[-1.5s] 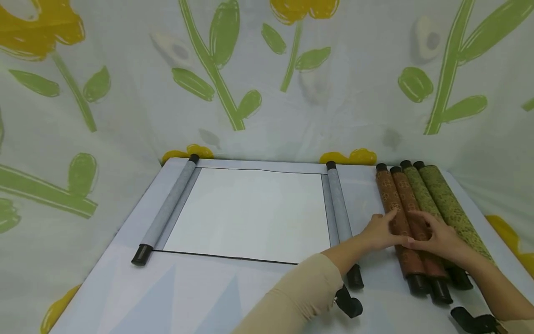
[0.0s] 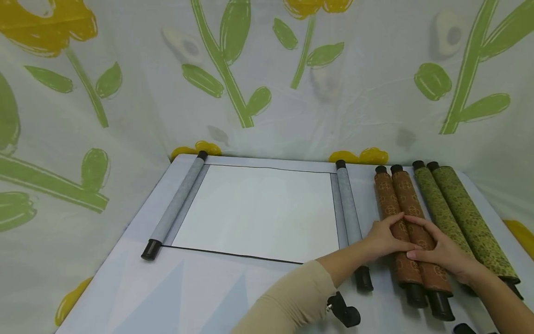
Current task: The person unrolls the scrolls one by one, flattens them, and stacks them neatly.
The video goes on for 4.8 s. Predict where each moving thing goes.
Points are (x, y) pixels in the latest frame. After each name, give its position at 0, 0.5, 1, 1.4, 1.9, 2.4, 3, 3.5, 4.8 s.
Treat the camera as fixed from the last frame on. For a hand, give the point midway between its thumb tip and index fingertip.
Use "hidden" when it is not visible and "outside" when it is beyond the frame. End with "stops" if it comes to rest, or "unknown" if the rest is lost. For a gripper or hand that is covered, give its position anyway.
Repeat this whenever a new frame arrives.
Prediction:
red-brown patterned scroll: (408, 231) (406, 221) (393, 216) (375, 212) (348, 207) (332, 208) (321, 211) (318, 213) (315, 216)
left hand: (412, 230) (410, 225) (401, 220) (383, 217) (357, 208) (340, 210) (322, 206) (317, 206) (311, 209)
right hand: (407, 231) (403, 228) (390, 226) (370, 223) (341, 219) (326, 219) (322, 214) stops

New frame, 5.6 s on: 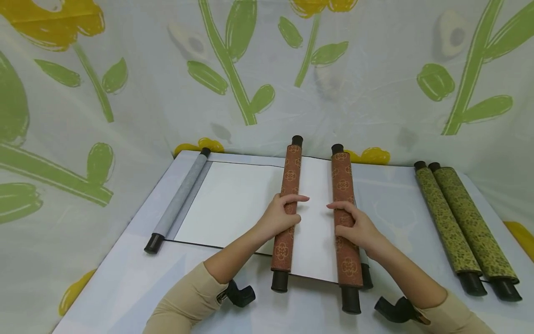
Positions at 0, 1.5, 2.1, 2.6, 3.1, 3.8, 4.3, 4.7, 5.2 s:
left hand: (303, 210) (293, 207) (289, 203) (291, 203) (283, 202) (281, 201) (278, 202) (272, 200) (274, 200)
right hand: (328, 217) (341, 216) (349, 209) (342, 210) (350, 210) (346, 211) (347, 213) (356, 213) (351, 212)

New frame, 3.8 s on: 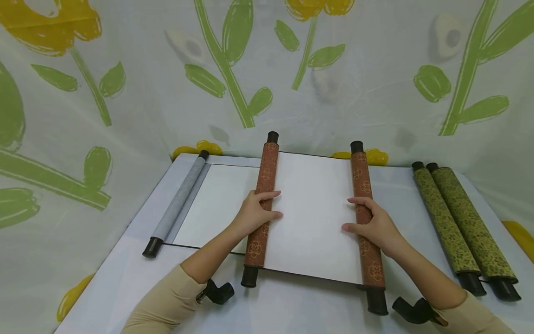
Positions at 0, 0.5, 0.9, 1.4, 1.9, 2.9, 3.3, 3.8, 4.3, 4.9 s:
left hand: (280, 203) (277, 204) (271, 202) (273, 202) (266, 202) (259, 202) (250, 201) (252, 202) (246, 199) (240, 199)
right hand: (345, 212) (346, 215) (355, 214) (350, 213) (355, 213) (356, 213) (364, 210) (360, 211) (360, 214) (366, 214)

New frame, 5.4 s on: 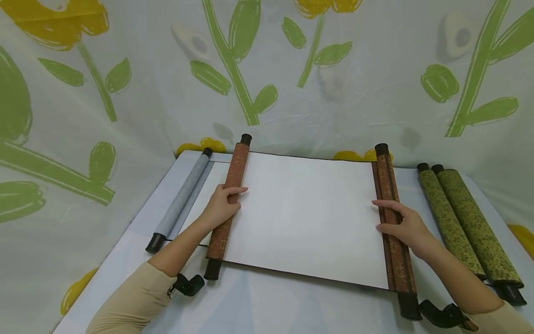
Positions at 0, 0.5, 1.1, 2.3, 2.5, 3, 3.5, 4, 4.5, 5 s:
red-brown patterned scroll: (306, 215) (308, 217) (308, 214) (305, 216) (303, 215) (297, 211) (297, 212) (294, 206) (286, 205) (277, 209)
left hand: (240, 197) (238, 196) (239, 195) (228, 194) (224, 193) (217, 187) (218, 191) (203, 183) (202, 180) (196, 188)
right hand: (374, 215) (384, 215) (381, 210) (386, 210) (385, 210) (384, 209) (383, 211) (383, 207) (369, 206) (356, 210)

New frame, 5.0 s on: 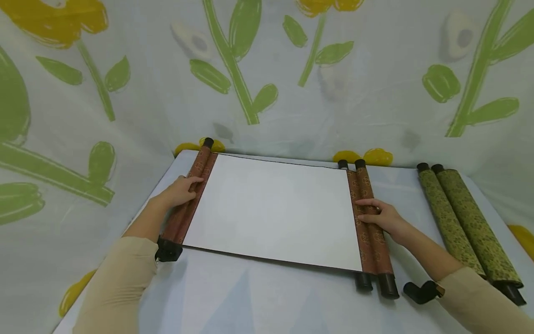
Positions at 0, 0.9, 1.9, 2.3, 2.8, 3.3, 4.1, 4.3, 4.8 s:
left hand: (196, 187) (204, 188) (239, 184) (253, 191) (271, 195) (299, 194) (354, 205) (367, 206) (393, 208)
right hand: (356, 210) (364, 213) (373, 206) (378, 214) (396, 218) (423, 222) (460, 222) (470, 223) (497, 226)

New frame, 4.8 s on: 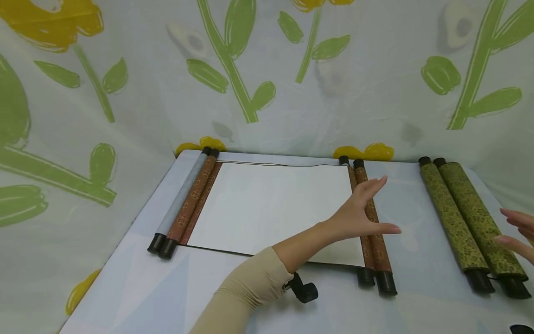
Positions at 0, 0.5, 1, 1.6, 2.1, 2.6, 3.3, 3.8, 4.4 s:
green patterned scroll: (465, 215) (465, 215) (465, 215) (458, 214) (453, 214) (449, 215) (438, 208) (428, 199) (416, 187)
left hand: (392, 203) (410, 209) (419, 219) (446, 241) (451, 249) (454, 252) (451, 252) (440, 244) (432, 235)
right hand: (500, 220) (495, 226) (482, 231) (474, 240) (465, 240) (460, 237) (448, 233) (441, 230) (429, 225)

